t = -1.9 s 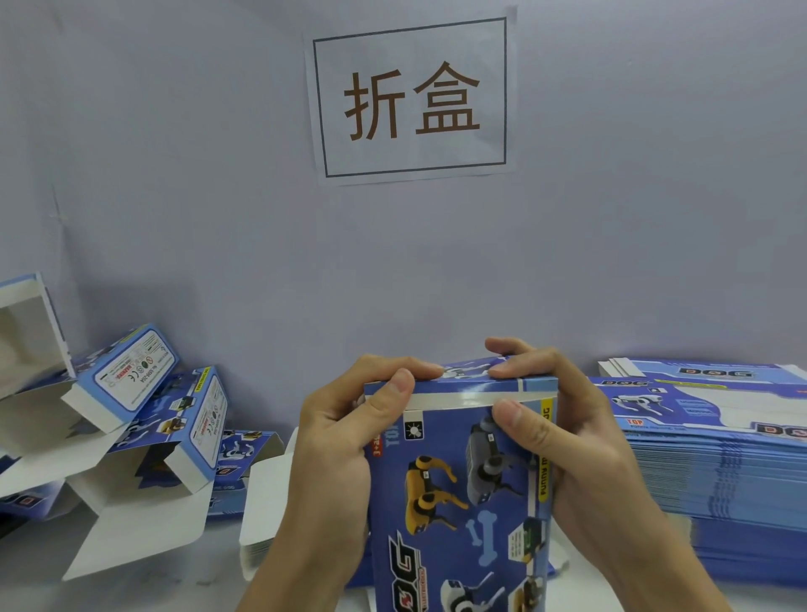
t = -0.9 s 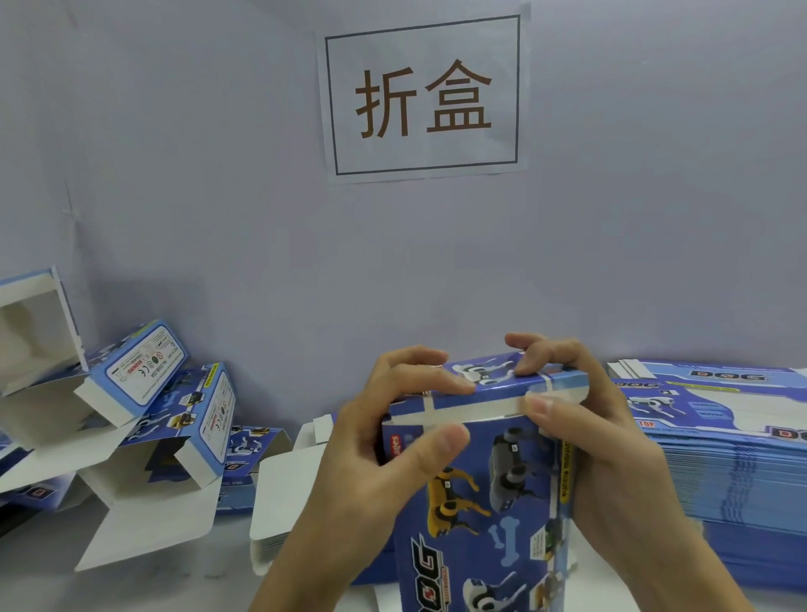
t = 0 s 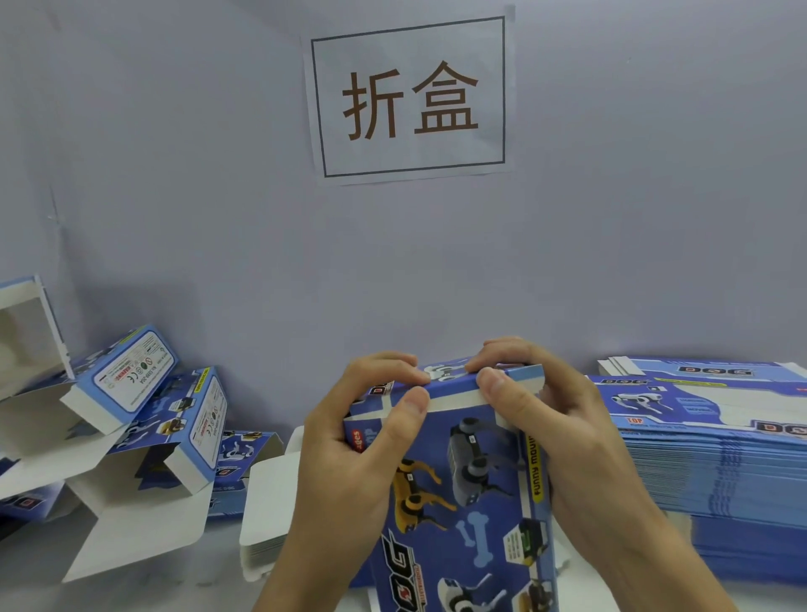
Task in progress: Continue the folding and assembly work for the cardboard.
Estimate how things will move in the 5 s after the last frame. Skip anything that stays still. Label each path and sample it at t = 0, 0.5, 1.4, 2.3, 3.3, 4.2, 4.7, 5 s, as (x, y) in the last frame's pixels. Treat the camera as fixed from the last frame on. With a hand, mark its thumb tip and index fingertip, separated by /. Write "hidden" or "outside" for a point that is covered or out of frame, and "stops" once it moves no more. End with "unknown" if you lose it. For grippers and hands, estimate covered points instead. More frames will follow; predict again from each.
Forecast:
blue toy dog cardboard box: (456, 492) (455, 487) (448, 486) (312, 358) (438, 494) (444, 512) (446, 520) (460, 522)
left hand: (417, 391)/(421, 379) (409, 381)/(415, 377) (423, 390)/(417, 384) (194, 352)/(186, 364) (400, 390)/(389, 350) (366, 393)/(368, 421) (362, 375)/(395, 390) (376, 390)/(387, 359)
right hand: (486, 378)/(468, 373) (501, 405)/(484, 350) (479, 414)/(472, 378) (447, 363)/(440, 410) (441, 451)/(478, 337) (490, 398)/(481, 417) (467, 389)/(445, 387) (486, 391)/(469, 359)

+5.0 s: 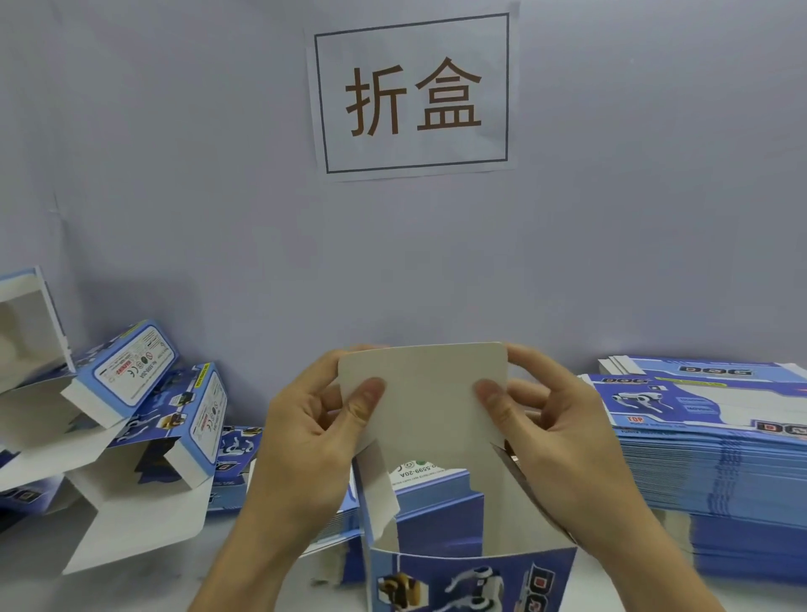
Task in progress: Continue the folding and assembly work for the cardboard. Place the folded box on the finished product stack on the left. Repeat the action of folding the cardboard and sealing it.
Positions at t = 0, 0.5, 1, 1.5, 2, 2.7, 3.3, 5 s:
blue toy dog cardboard box: (460, 517) (464, 522) (466, 529) (375, 354) hidden hidden hidden hidden
blue toy dog cardboard box: hidden hidden hidden hidden hidden (393, 305) (426, 402) (480, 422)
left hand: (377, 385)/(389, 354) (386, 389)/(402, 356) (395, 388)/(399, 350) (367, 401)/(327, 345) (403, 509)/(390, 446) (305, 342)/(324, 390) (394, 384)/(375, 350) (509, 444)/(472, 376)
right hand: (488, 387)/(471, 355) (484, 391)/(481, 339) (492, 392)/(483, 368) (701, 411)/(677, 367) (489, 437)/(464, 430) (503, 386)/(512, 360) (519, 386)/(513, 332) (505, 416)/(423, 384)

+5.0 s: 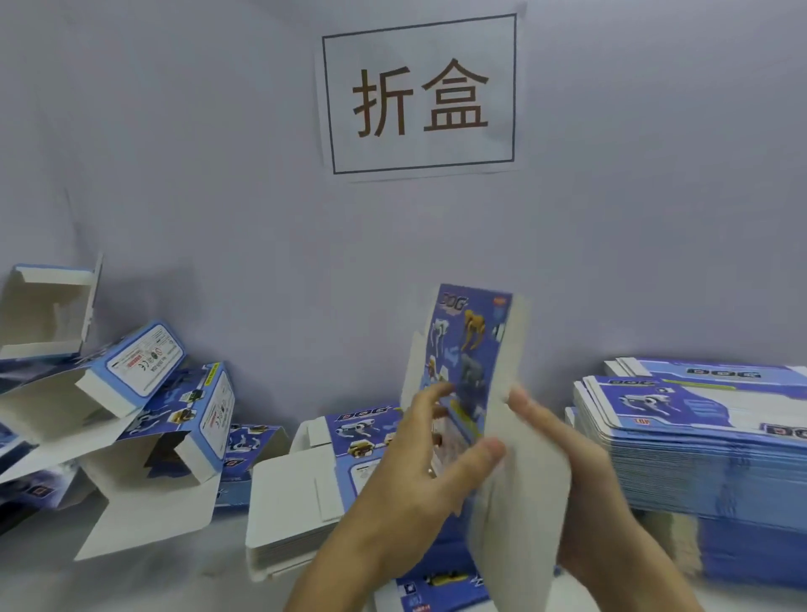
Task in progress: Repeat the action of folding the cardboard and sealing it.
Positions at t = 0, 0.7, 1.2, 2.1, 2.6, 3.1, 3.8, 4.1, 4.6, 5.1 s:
blue toy dog cardboard box: (485, 423) (457, 407) (453, 380) (447, 444) (459, 472) (461, 501) (465, 480) (468, 488) (472, 485) (477, 484)
left hand: (515, 445)/(478, 377) (429, 417)/(392, 347) (399, 417)/(442, 349) (438, 376)/(370, 282) (466, 370)/(401, 307) (361, 373)/(356, 322) (440, 395)/(409, 326) (463, 401)/(424, 385) (437, 385)/(427, 350) (404, 359)/(410, 350)
right hand: (511, 416)/(429, 384) (478, 460)/(449, 352) (522, 481)/(489, 360) (462, 411)/(538, 300) (500, 375)/(497, 313) (510, 380)/(504, 308) (546, 360)/(504, 337) (531, 388)/(510, 376) (515, 379)/(507, 370) (512, 367)/(502, 364)

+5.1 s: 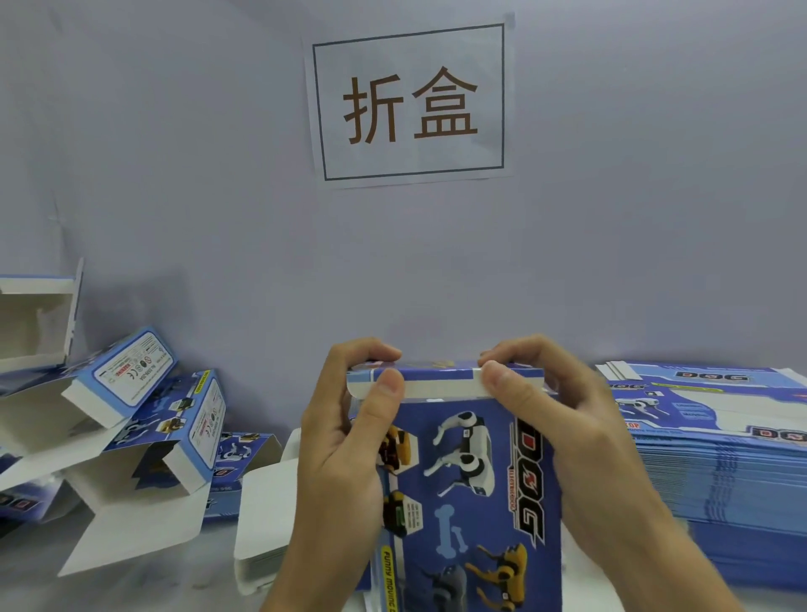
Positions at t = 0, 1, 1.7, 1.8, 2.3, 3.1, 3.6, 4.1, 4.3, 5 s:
blue toy dog cardboard box: (464, 492) (468, 497) (456, 499) (455, 500) (464, 498) (475, 499) (452, 495) (404, 321) (511, 350) (437, 474)
left hand: (391, 367)/(398, 358) (401, 357)/(416, 343) (396, 381)/(419, 372) (395, 383)/(421, 385) (423, 408)/(439, 389) (444, 423)/(443, 396) (443, 429)/(430, 354) (319, 355)/(311, 352) (428, 407)/(395, 358) (380, 358)/(373, 325)
right hand: (498, 374)/(489, 371) (508, 374)/(506, 387) (523, 383)/(512, 392) (519, 387)/(512, 398) (499, 399)/(484, 391) (528, 388)/(495, 381) (483, 397)/(465, 381) (458, 373)/(450, 364) (550, 355)/(600, 312) (462, 400)/(483, 305)

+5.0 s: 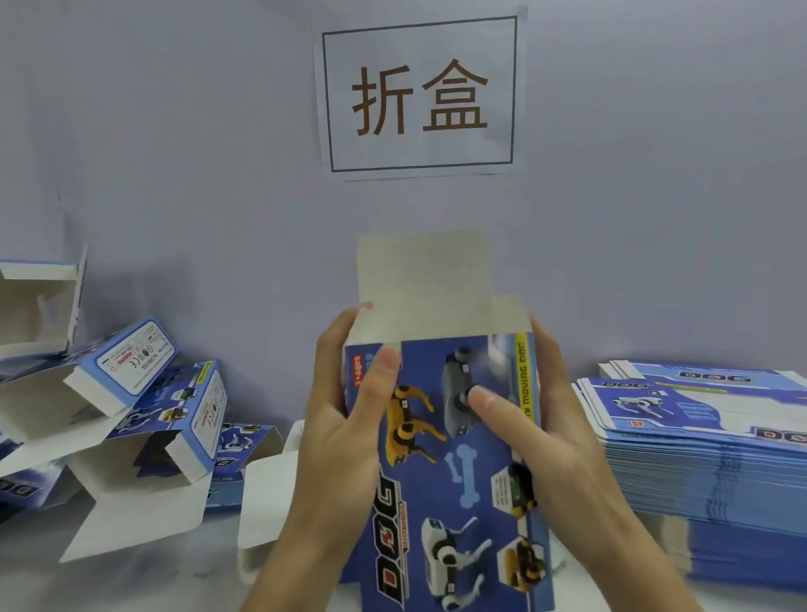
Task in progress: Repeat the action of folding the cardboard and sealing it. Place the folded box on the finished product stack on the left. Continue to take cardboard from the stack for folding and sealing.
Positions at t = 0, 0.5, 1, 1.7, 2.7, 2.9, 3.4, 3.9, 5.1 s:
blue toy dog cardboard box: (448, 467) (441, 497) (445, 486) (495, 496) hidden hidden hidden hidden hidden
blue toy dog cardboard box: hidden hidden hidden hidden (435, 319) (440, 330) (427, 370) (499, 213) (469, 402)
left hand: (392, 350)/(384, 317) (377, 365)/(387, 339) (379, 384)/(390, 344) (448, 526)/(463, 463) (367, 385)/(368, 394) (341, 353)/(354, 394) (410, 387)/(373, 333) (433, 335)/(462, 317) (493, 489)/(446, 372)
right hand: (473, 394)/(496, 298) (483, 398)/(470, 357) (506, 412)/(482, 358) (588, 472)/(577, 471) (470, 425)/(456, 441) (526, 378)/(512, 362) (514, 369)/(510, 356) (516, 347)/(524, 321) (463, 451)/(462, 403)

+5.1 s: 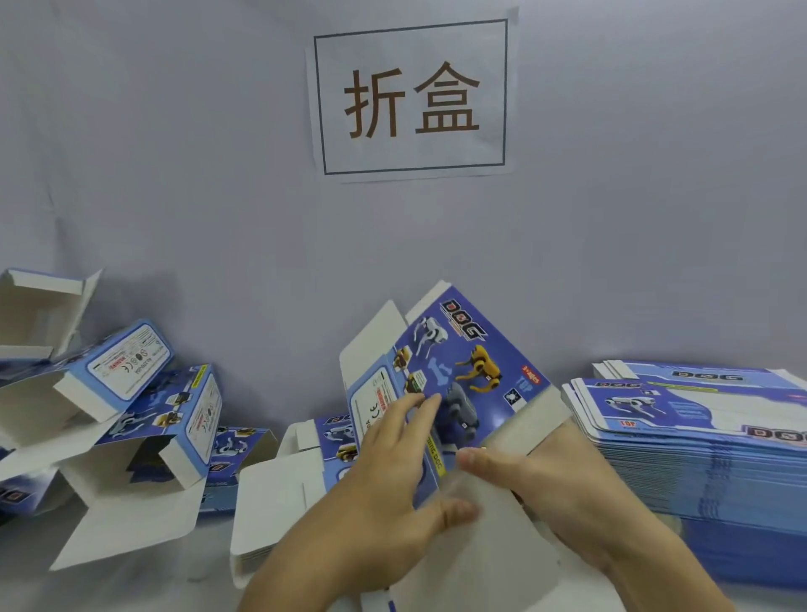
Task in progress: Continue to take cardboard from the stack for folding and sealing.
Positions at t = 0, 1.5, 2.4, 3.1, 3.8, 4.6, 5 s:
blue toy dog cardboard box: (460, 404) (450, 438) (437, 453) (438, 470) (451, 493) (445, 488) (473, 474)
left hand: (484, 491)/(438, 374) (397, 367)/(364, 340) (403, 355)/(368, 322) (413, 356)/(365, 289) (351, 378)/(382, 383) (341, 399)/(403, 378) (396, 346)/(414, 324)
right hand: (455, 453)/(454, 405) (487, 438)/(473, 393) (459, 398)/(499, 290) (456, 366)/(482, 287) (503, 373)/(483, 374) (500, 378)/(477, 387) (527, 328)/(496, 330)

